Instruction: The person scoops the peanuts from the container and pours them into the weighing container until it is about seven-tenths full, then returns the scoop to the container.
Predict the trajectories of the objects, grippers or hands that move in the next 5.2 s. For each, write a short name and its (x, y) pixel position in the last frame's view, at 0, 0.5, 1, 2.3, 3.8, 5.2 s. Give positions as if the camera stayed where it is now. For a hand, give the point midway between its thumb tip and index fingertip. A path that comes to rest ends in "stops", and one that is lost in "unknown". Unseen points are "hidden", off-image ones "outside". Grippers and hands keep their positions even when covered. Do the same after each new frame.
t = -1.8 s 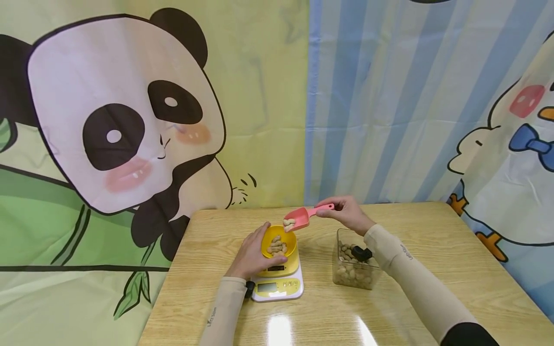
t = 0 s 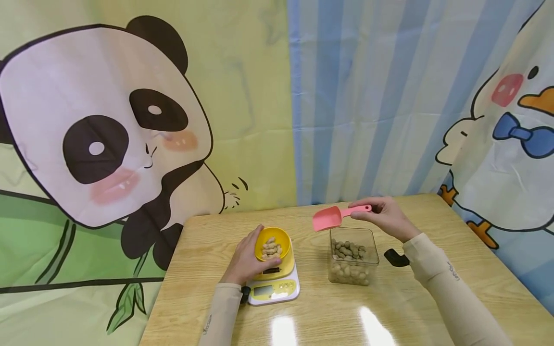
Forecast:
pink plastic scoop: (333, 216) (354, 226) (366, 234) (365, 237) (358, 243) (356, 249)
left hand: (269, 243) (269, 243) (269, 243) (331, 240) (341, 246) (341, 246)
right hand: (352, 212) (373, 223) (384, 232) (381, 234) (371, 242) (366, 250)

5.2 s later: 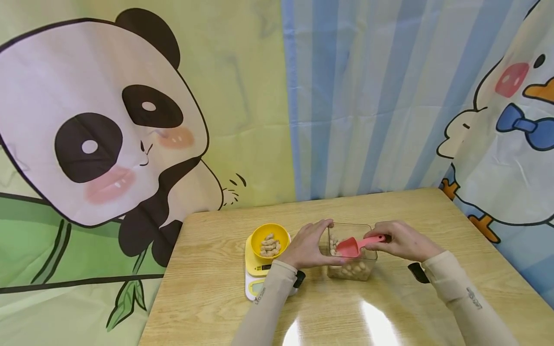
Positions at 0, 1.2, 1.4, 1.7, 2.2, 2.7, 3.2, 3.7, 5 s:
pink plastic scoop: (354, 246) (349, 244) (349, 244) (349, 244) (350, 244) (352, 236) (349, 239) (352, 237) (357, 233)
right hand: (364, 247) (360, 242) (360, 243) (360, 241) (363, 240) (367, 236) (362, 237) (368, 236) (377, 235)

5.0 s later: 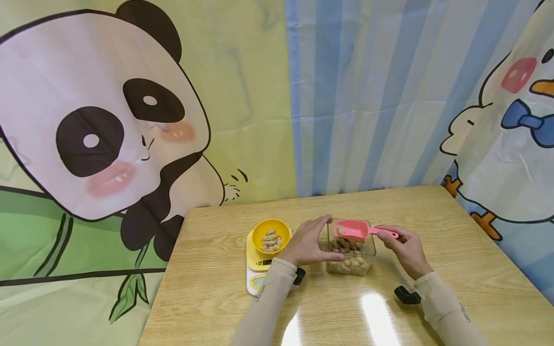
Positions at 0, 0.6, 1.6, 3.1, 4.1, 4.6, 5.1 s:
pink plastic scoop: (358, 230) (359, 227) (358, 219) (306, 193) (301, 214) (334, 210) (360, 216)
left hand: (338, 237) (324, 229) (267, 232) stops
right hand: (379, 232) (380, 230) (378, 221) (324, 190) (314, 209) (351, 206) (377, 212)

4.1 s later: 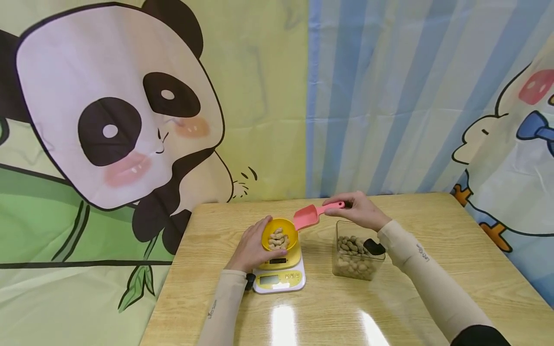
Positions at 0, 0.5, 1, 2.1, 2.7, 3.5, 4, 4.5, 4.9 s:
pink plastic scoop: (312, 214) (345, 212) (370, 220) (374, 230) (374, 229) (370, 231) (367, 232) (364, 232) (362, 231)
left hand: (276, 234) (277, 234) (277, 234) (304, 228) (341, 238) (346, 238) stops
right hand: (325, 210) (363, 209) (388, 217) (389, 228) (384, 225) (379, 228) (374, 231) stops

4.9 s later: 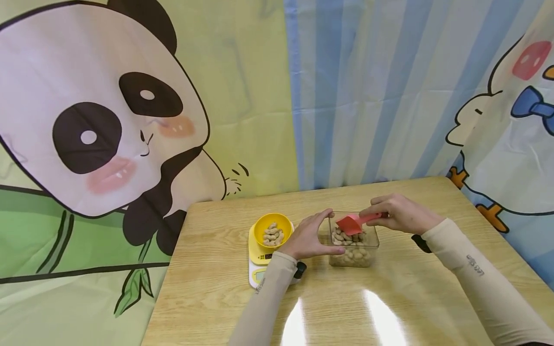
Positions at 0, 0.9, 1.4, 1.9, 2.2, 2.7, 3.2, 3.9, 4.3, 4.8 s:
pink plastic scoop: (354, 223) (353, 233) (349, 231) (347, 233) (348, 234) (348, 233) (351, 231) (353, 226) (355, 224) (356, 222)
right hand: (363, 223) (362, 230) (356, 229) (356, 233) (355, 232) (357, 232) (366, 228) (370, 224) (373, 223) (374, 220)

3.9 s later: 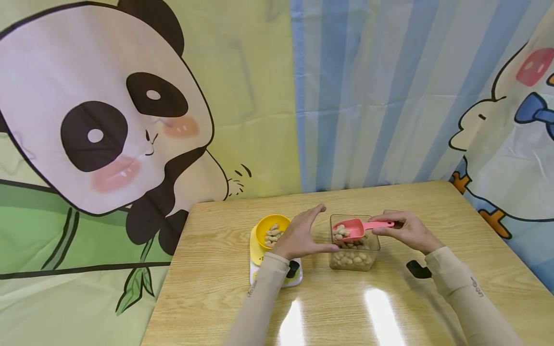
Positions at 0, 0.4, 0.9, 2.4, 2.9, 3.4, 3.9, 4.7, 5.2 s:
pink plastic scoop: (355, 229) (356, 227) (357, 224) (316, 185) (301, 198) (293, 214) (304, 206) (356, 210) (365, 223)
left hand: (331, 226) (308, 218) (274, 224) (272, 230) stops
right hand: (372, 227) (375, 226) (376, 223) (333, 182) (316, 195) (302, 211) (317, 204) (374, 210) (382, 222)

